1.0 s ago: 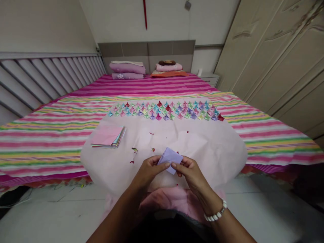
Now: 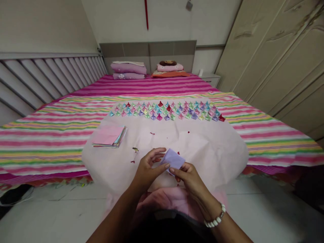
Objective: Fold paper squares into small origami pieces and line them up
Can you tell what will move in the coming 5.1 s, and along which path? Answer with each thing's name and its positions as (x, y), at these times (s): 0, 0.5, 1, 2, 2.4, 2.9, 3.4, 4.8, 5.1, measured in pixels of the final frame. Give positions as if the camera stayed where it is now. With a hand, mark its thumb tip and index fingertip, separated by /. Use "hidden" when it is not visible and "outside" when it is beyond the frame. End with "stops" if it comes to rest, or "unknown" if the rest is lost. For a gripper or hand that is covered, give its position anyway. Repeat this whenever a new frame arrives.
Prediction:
left hand: (169, 164)/(166, 150) (168, 163)/(164, 153) (168, 165)/(168, 160) (167, 162)/(165, 154) (167, 164)/(171, 161) (171, 165)/(173, 168) (169, 164)/(162, 152) (170, 168)/(169, 159) (168, 167)/(167, 160)
right hand: (170, 168)/(171, 171) (169, 168)/(171, 171) (169, 169)/(171, 171) (168, 169)/(169, 172) (167, 169)/(169, 172) (170, 171)/(169, 170) (171, 163)/(172, 174) (169, 162)/(169, 163) (170, 163)/(173, 161)

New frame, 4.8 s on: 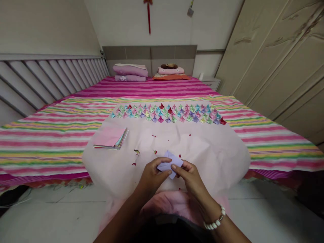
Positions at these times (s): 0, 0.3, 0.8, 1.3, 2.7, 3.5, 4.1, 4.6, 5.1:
lavender origami paper: (171, 164) (170, 163) (169, 165) (168, 164) (170, 166) (175, 176) (172, 169) (172, 171) (173, 169)
left hand: (172, 171)/(171, 162) (170, 170)/(169, 162) (169, 172)/(170, 162) (167, 167)/(169, 165) (173, 167)/(171, 175) (174, 174)/(169, 180) (168, 166)/(162, 175) (168, 167)/(163, 175) (169, 166)/(167, 161)
right hand: (171, 165)/(171, 166) (173, 166)/(175, 164) (173, 168)/(174, 163) (172, 166)/(171, 166) (172, 163)/(175, 168) (178, 154)/(178, 159) (176, 158)/(176, 171) (175, 162)/(174, 169) (172, 169)/(172, 171)

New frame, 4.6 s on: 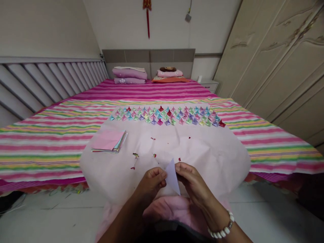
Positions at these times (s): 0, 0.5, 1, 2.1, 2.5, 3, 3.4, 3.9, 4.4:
lavender origami paper: (172, 176) (172, 173) (170, 171) (168, 165) (168, 165) (169, 169) (167, 170) (168, 165) (169, 170)
left hand: (168, 171)/(163, 180) (169, 170)/(167, 165) (169, 170)/(168, 161) (167, 169)/(168, 173) (169, 168)/(168, 175) (171, 161)/(168, 170) (166, 156)/(164, 169) (171, 167)/(169, 162) (170, 169)/(170, 167)
right hand: (175, 166)/(174, 174) (171, 173)/(172, 176) (173, 169)/(168, 171) (173, 168)/(170, 164) (168, 169)/(171, 176) (166, 171)/(167, 179) (166, 172)/(170, 183) (169, 170)/(172, 179) (171, 169)/(174, 176)

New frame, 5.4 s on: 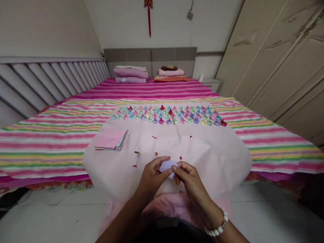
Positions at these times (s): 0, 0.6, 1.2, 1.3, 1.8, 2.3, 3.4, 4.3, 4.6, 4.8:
lavender origami paper: (169, 167) (170, 165) (176, 165) (176, 165) (174, 172) (173, 166) (175, 169) (169, 166) (170, 164) (170, 163)
left hand: (173, 169)/(170, 159) (168, 160)/(171, 170) (174, 168)/(173, 172) (173, 166)/(171, 171) (170, 171)/(171, 173) (163, 159)/(167, 162) (174, 171)/(172, 169) (165, 160)/(168, 165) (173, 166)/(172, 171) (170, 163)/(172, 165)
right hand: (173, 165)/(175, 173) (177, 162)/(175, 172) (174, 165)/(174, 167) (174, 164)/(173, 164) (177, 175)/(172, 160) (176, 165)/(177, 168) (178, 167)/(174, 163) (175, 164)/(174, 168) (177, 162)/(175, 164) (179, 160)/(174, 166)

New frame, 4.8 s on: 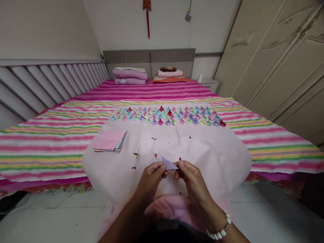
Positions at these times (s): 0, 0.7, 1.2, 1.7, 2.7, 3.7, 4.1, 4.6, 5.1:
lavender origami paper: (169, 165) (171, 172) (172, 172) (172, 172) (173, 169) (172, 170) (171, 170) (169, 170) (169, 168)
left hand: (168, 165)/(171, 167) (170, 168)/(168, 170) (170, 169)/(168, 171) (170, 169)/(168, 169) (170, 172)/(174, 166) (170, 165)/(170, 169) (171, 163)/(169, 172) (168, 165)/(165, 175) (168, 170)/(163, 164)
right hand: (178, 161)/(172, 168) (173, 166)/(173, 171) (174, 166)/(173, 171) (170, 170)/(171, 169) (176, 167)/(174, 163) (167, 173)/(170, 173) (166, 172)/(169, 180) (165, 173)/(167, 180) (170, 171)/(171, 165)

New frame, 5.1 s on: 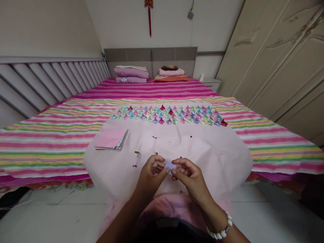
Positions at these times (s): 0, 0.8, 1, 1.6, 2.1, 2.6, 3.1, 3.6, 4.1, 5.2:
lavender origami paper: (170, 167) (169, 168) (169, 170) (170, 172) (169, 168) (169, 167) (169, 168) (170, 170) (171, 171) (175, 171)
left hand: (169, 169)/(164, 163) (172, 170)/(167, 170) (171, 172)/(170, 171) (169, 171)/(170, 169) (168, 173)/(171, 173) (170, 171)/(168, 162) (170, 171)/(169, 176) (167, 168)/(170, 178) (167, 168)/(165, 177) (171, 171)/(174, 182)
right hand: (171, 169)/(172, 164) (170, 170)/(173, 168) (170, 171)/(171, 169) (172, 170)/(174, 170) (172, 170)/(174, 170) (172, 170)/(176, 169) (170, 171)/(175, 169) (172, 170)/(173, 159) (170, 172)/(173, 175) (175, 171)/(175, 174)

